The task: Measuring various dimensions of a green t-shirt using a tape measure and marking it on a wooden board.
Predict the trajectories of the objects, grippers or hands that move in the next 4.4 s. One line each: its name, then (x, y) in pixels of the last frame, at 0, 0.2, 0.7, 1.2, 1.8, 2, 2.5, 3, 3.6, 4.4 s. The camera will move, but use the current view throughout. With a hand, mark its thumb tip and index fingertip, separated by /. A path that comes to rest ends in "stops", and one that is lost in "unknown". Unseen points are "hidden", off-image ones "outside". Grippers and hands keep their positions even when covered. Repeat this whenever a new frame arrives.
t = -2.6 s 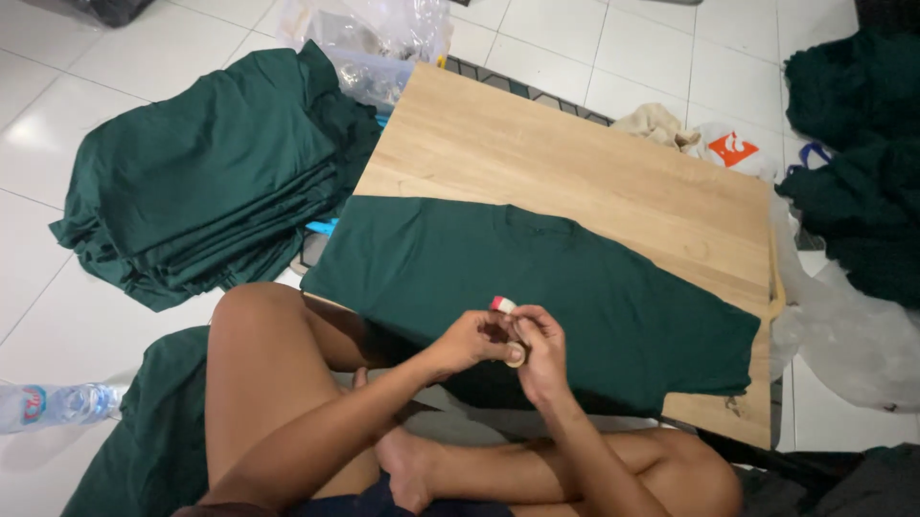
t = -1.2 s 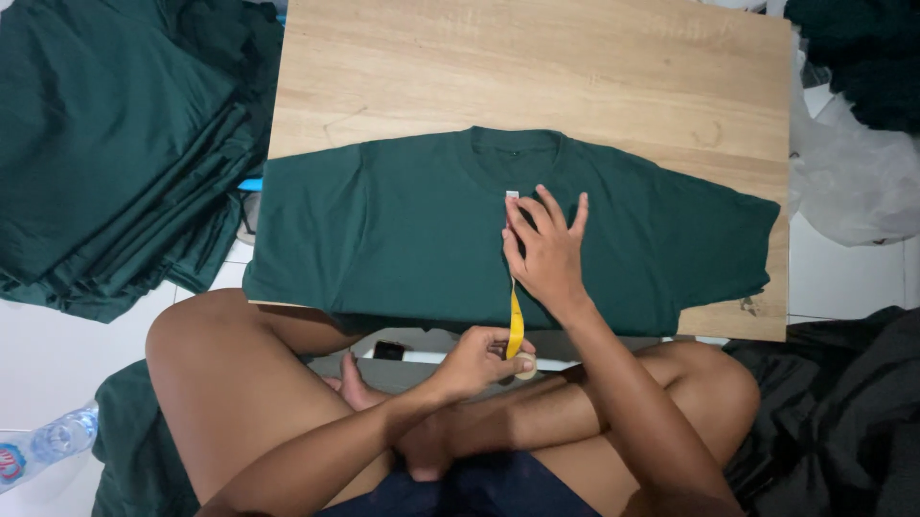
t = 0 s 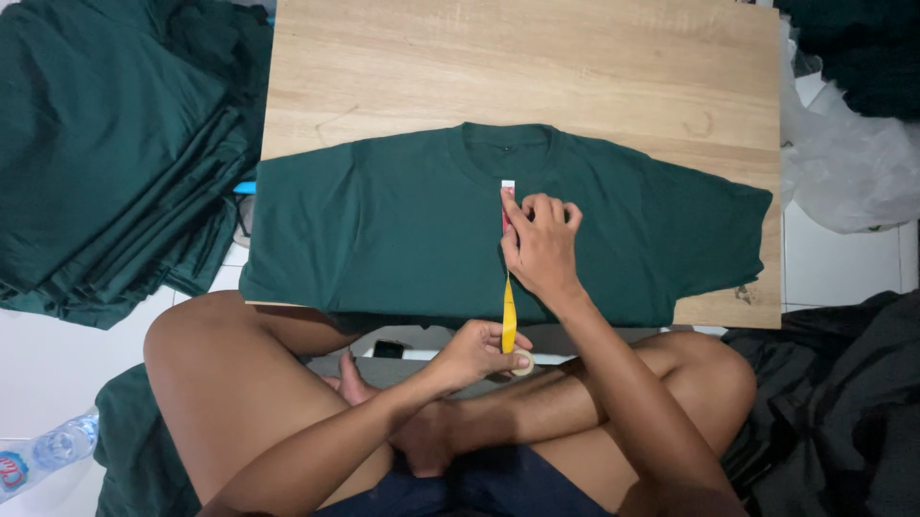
dark green t-shirt: (496, 234) (496, 234) (496, 234) (496, 234) (509, 241) (549, 237) (561, 250) stops
multicolored tape measure: (509, 313) (500, 289) (475, 256) (433, 239) (400, 241) (396, 237) (450, 288) (437, 283) (458, 284) (441, 266)
left hand: (528, 367)/(530, 347) (499, 354)/(505, 332) (452, 280)/(445, 254) (411, 241)/(398, 216) (386, 233)/(378, 216) (378, 232)/(377, 222) (440, 289)/(442, 272) (447, 288)/(443, 261) (450, 286)/(452, 272) (366, 279)/(367, 276)
right hand: (514, 228)/(502, 195) (505, 233)/(487, 209) (531, 232)/(539, 246) (489, 262)/(489, 256) (556, 220)/(593, 176) (594, 208)/(632, 168) (461, 295)/(458, 262) (450, 295)/(454, 268) (468, 291)/(466, 258) (487, 265)/(486, 246)

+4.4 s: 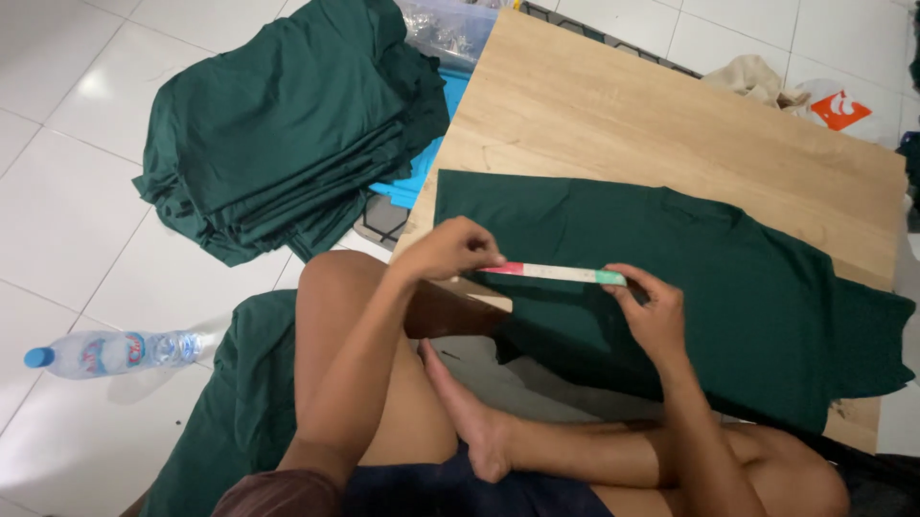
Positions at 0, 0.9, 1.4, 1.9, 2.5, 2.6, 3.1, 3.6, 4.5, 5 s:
multicolored tape measure: (563, 273) (525, 179) (528, 179) (534, 175) (537, 176) (536, 179) (534, 179) (535, 178) (519, 222) (435, 258)
left hand: (501, 263)/(499, 263) (453, 172)/(434, 164) (455, 175)/(432, 159) (454, 169)/(433, 158) (454, 170)/(433, 159) (453, 170)/(434, 158) (452, 171)/(433, 159) (452, 171)/(433, 159) (453, 173)/(419, 162) (448, 169)/(443, 175)
right hand: (601, 286)/(605, 269) (576, 187)/(576, 168) (578, 190)/(583, 168) (585, 180)/(593, 168) (598, 181)/(605, 164) (595, 183)/(599, 168) (588, 184)/(591, 171) (589, 183)/(592, 171) (561, 256)/(566, 247) (443, 332)/(437, 313)

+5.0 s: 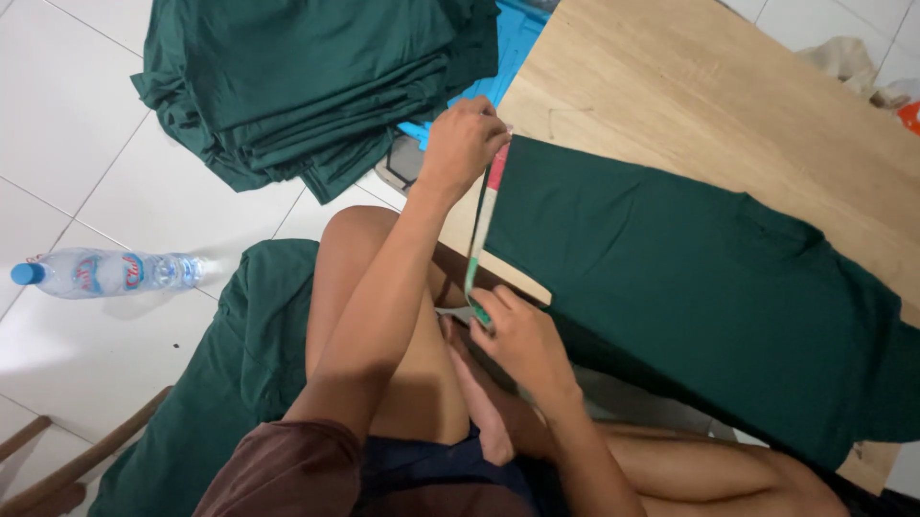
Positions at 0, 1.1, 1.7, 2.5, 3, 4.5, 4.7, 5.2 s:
dark green t-shirt: (733, 319) (733, 319) (733, 319) (733, 319) (733, 319) (733, 319) (716, 307) (651, 263)
multicolored tape measure: (479, 237) (484, 240) (483, 237) (481, 232) (529, 235) outside (893, 391) (839, 339)
left hand: (508, 134)/(500, 139) (499, 177)/(498, 144) (500, 169)/(496, 150) (500, 171)/(506, 146) (510, 166)/(513, 134) (790, 350)/(806, 284) (710, 282)/(709, 219) (613, 220)/(610, 157)
right hand: (477, 321)/(473, 300) (470, 340)/(463, 301) (465, 336)/(462, 294) (458, 339)/(461, 282) (555, 334)/(555, 298) outside outside (863, 338)/(833, 338)

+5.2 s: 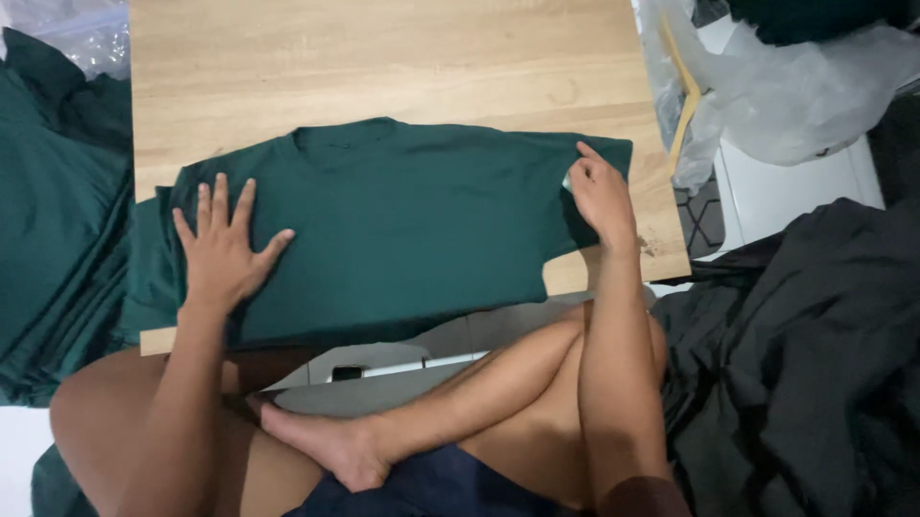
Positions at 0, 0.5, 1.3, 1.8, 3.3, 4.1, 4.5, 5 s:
dark green t-shirt: (377, 237) (349, 247) (341, 243) stops
multicolored tape measure: (568, 184) (588, 235) (590, 167) (578, 157) (552, 146) (554, 144) (556, 144) (567, 204)
left hand: (293, 235)/(253, 186) (404, 223)/(379, 164) (514, 192)/(496, 134) (538, 204)/(535, 183) (474, 143)/(472, 137) (471, 141)/(470, 137) (470, 142)/(466, 137) (484, 193)/(477, 189)
right hand: (575, 172)/(570, 184) (589, 162)/(582, 172) (599, 138)/(583, 143) (638, 127)/(637, 115) (628, 150)/(623, 162) (597, 152)/(614, 149) (601, 148)/(616, 144) (606, 184)/(603, 182)

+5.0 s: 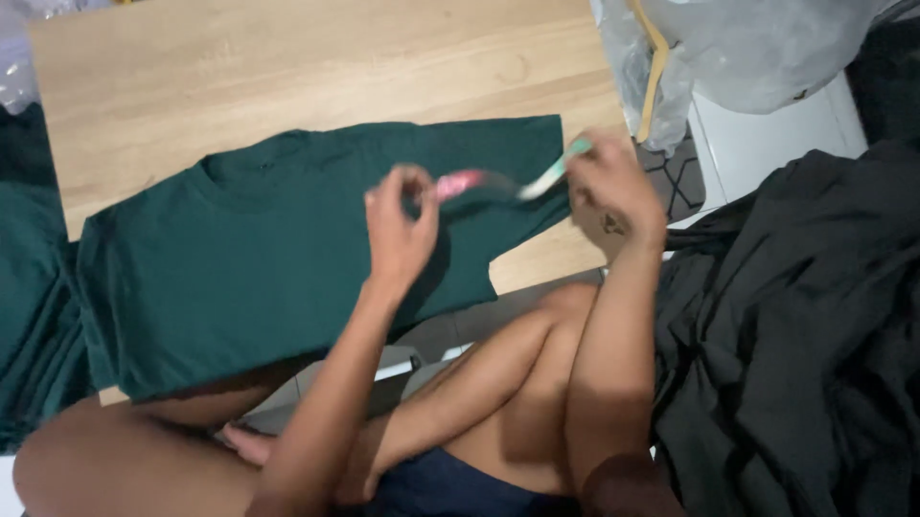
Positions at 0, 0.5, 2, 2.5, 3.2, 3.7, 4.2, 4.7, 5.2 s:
multicolored tape measure: (526, 188) (543, 217) (553, 212) (552, 216) (575, 205) (577, 179) stops
left hand: (435, 188)/(427, 185) (463, 263)/(467, 260) (487, 255)/(488, 251) (484, 257)/(485, 253) (496, 240)/(495, 238) (561, 178)/(552, 167) (559, 211)/(536, 168) (558, 213)/(553, 180) (559, 210)/(556, 183)
right hand: (567, 160)/(565, 158) (586, 197)/(566, 186) (588, 197)/(606, 183) (583, 209)/(605, 197) (613, 183)/(616, 160) (564, 180)/(557, 165) (558, 177)/(555, 173) (568, 175)/(570, 169) (572, 172)/(575, 165)

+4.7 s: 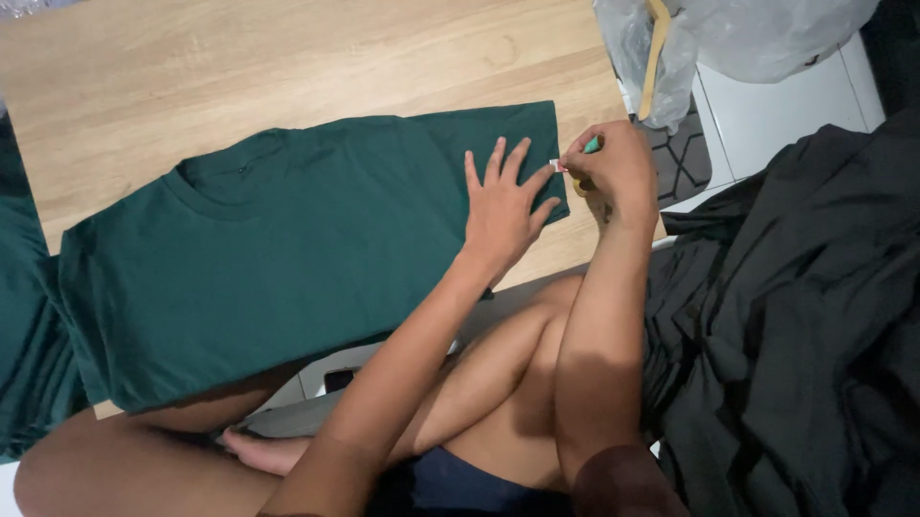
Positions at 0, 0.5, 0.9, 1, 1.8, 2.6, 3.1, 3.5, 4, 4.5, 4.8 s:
dark green t-shirt: (276, 267) (276, 267) (276, 267) (276, 267) (292, 266) (312, 179) (275, 189) (292, 206) (299, 210) (294, 190) (302, 189)
multicolored tape measure: (578, 164) (581, 165) (580, 162) (585, 154) (423, 158) (428, 9) (516, 96) (535, 240) (558, 234) (526, 111) (537, 100)
left hand: (557, 203)/(550, 169) (558, 200)/(554, 171) (560, 201)/(553, 168) (563, 197)/(549, 160) (206, 296)/(141, 257) (192, 125)/(130, 77) (123, 260)/(106, 318) (182, 370)/(175, 374) (155, 392)/(151, 391) (160, 267)/(103, 228) (174, 268)/(84, 222)
right hand: (566, 162)/(568, 155) (570, 159)/(573, 152) (565, 159)/(571, 147) (563, 147)/(569, 137) (402, 197)/(383, 170) (404, 44)/(389, 19) (494, 106)/(491, 102) (503, 257)/(523, 260) (525, 252)/(540, 245) (466, 136)/(481, 105) (472, 127)/(488, 93)

